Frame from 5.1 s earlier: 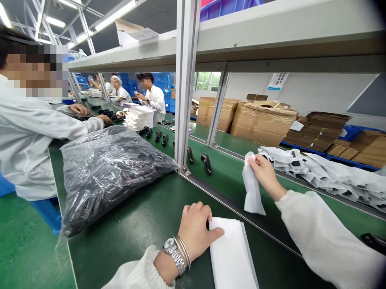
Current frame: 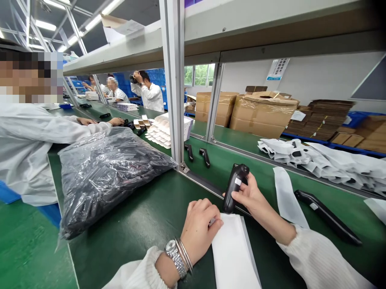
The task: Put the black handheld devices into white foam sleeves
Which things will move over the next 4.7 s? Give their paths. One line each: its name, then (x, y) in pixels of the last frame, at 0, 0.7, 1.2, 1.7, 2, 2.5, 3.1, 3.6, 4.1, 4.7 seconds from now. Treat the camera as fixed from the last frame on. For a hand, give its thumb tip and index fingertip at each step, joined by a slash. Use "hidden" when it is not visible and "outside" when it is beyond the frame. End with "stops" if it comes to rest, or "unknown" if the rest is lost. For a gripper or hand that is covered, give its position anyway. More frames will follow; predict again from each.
black handheld device: (233, 186) (229, 251) hidden hidden hidden hidden hidden hidden hidden hidden
black handheld device: (189, 152) (189, 152) (189, 152) (210, 157) (226, 178) (217, 213) hidden hidden hidden hidden
white foam sleeve: (233, 251) (230, 254) (251, 178) (368, 220) stops
white foam sleeve: hidden hidden (230, 247) (230, 247) (231, 247) (216, 253) (201, 288) outside (276, 228) (316, 206)
left hand: (219, 219)/(219, 224) (217, 209)/(217, 216) (215, 221)/(212, 224) (216, 213)/(217, 222) (219, 217)/(216, 220) (216, 208)/(216, 215) (207, 199)/(206, 206) (209, 202)/(209, 208) (209, 203)/(208, 208) (211, 206)/(210, 211)
right hand: (232, 190)/(241, 168) (223, 229)/(219, 241) (239, 157)/(237, 158) (212, 163)/(212, 155) (226, 181)/(232, 163) (222, 203)/(213, 204) (212, 246)/(214, 250) (206, 275)/(211, 281) (283, 172)/(281, 179) (249, 187)/(245, 186)

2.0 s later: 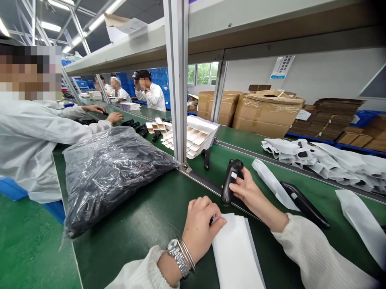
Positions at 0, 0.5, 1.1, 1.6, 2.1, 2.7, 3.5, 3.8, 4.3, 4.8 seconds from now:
black handheld device: (230, 181) (225, 218) hidden hidden hidden hidden hidden hidden hidden hidden
white foam sleeve: (235, 251) (220, 258) outside outside (284, 234) (327, 212) stops
white foam sleeve: hidden hidden hidden hidden (209, 274) (209, 274) (214, 283) (232, 273) (234, 259) (236, 254)
left hand: (223, 220)/(219, 222) (219, 211)/(219, 218) (210, 201)/(209, 208) (212, 204)/(212, 210) (212, 205)/(211, 210) (214, 208)/(213, 213) (211, 204)/(211, 210) (214, 204)/(212, 212) (223, 224)/(221, 220) (218, 220)/(218, 220)
right hand: (229, 183)/(236, 164) (225, 206)/(216, 206) (216, 250)/(217, 254) (209, 279)/(215, 286) (290, 174)/(288, 182) (253, 189)/(249, 188) (216, 268)/(213, 265) (222, 234)/(227, 244) (228, 216)/(224, 222) (229, 216)/(223, 216)

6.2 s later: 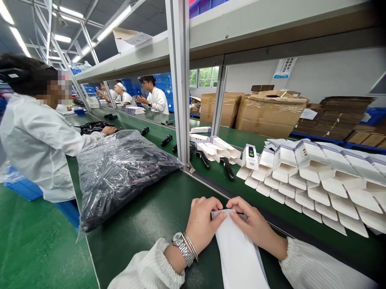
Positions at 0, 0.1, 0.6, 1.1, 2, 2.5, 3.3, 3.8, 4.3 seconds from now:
black handheld device: (204, 159) (204, 159) (204, 159) (216, 164) (232, 195) hidden hidden hidden hidden
black handheld device: hidden hidden hidden hidden (210, 152) (210, 152) (215, 158) (232, 172) (233, 205)
white foam sleeve: (238, 251) (238, 251) (237, 248) (235, 241) (238, 248) (233, 242) outside stops
left hand: (223, 214)/(222, 214) (222, 212)/(221, 215) (224, 211)/(223, 220) (220, 212)/(224, 217) (229, 219)/(228, 222) (215, 199)/(216, 205) (222, 217)/(219, 226) (221, 213)/(225, 218) (227, 215)/(227, 219)
right hand: (232, 211)/(229, 210) (232, 210)/(230, 209) (227, 183)/(223, 179) (223, 171)/(223, 163) (232, 199)/(232, 178) (227, 206)/(232, 214) (212, 168)/(213, 162) (232, 177)/(239, 161) (236, 195)/(225, 196)

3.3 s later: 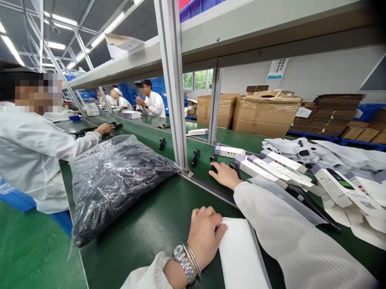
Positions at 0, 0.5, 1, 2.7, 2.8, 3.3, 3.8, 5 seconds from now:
black handheld device: (213, 161) (232, 176) (234, 214) hidden hidden hidden hidden hidden
white foam sleeve: (240, 254) (240, 256) (243, 260) (368, 227) stops
left hand: (223, 224)/(220, 234) (222, 220)/(226, 225) (229, 221)/(228, 227) unknown
right hand: (211, 171)/(212, 165) (231, 180)/(238, 163) (236, 201)/(225, 201) (232, 209)/(225, 214) (233, 208)/(226, 213) (233, 211)/(226, 216) stops

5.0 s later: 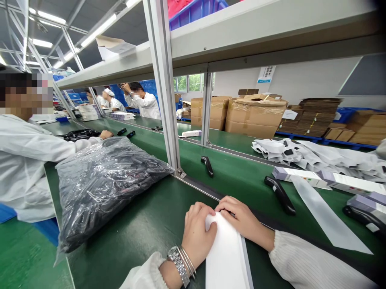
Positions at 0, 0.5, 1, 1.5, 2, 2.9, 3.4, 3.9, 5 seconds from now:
black handheld device: (207, 165) (207, 165) (216, 170) (225, 183) (215, 196) hidden hidden hidden hidden
white foam sleeve: (226, 253) (226, 253) (226, 253) (223, 252) (223, 255) (271, 188) (362, 224) stops
left hand: (210, 224)/(216, 218) (207, 218)/(209, 217) (207, 212)/(208, 221) (209, 212)/(212, 221) (215, 219)/(216, 221) (209, 206)/(211, 209) (211, 211)/(214, 213) (211, 214)/(215, 215) (210, 217)/(215, 217)
right hand: (222, 210)/(217, 215) (222, 210)/(216, 215) (221, 174)/(223, 164) (231, 180)/(238, 167) (220, 199)/(225, 178) (257, 173)/(250, 172) (229, 202)/(222, 207) stops

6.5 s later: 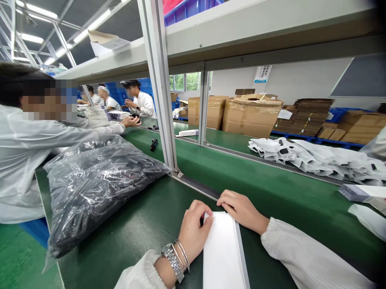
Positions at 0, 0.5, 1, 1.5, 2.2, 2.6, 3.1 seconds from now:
left hand: (207, 218)/(213, 219) (208, 219)/(213, 219) (208, 220)/(213, 220) (208, 222)/(213, 220) (209, 227)/(213, 224) stops
right hand: (225, 203)/(220, 208) (225, 202)/(220, 208) (225, 202)/(220, 207) (224, 204)/(219, 209) (220, 210)/(218, 213) stops

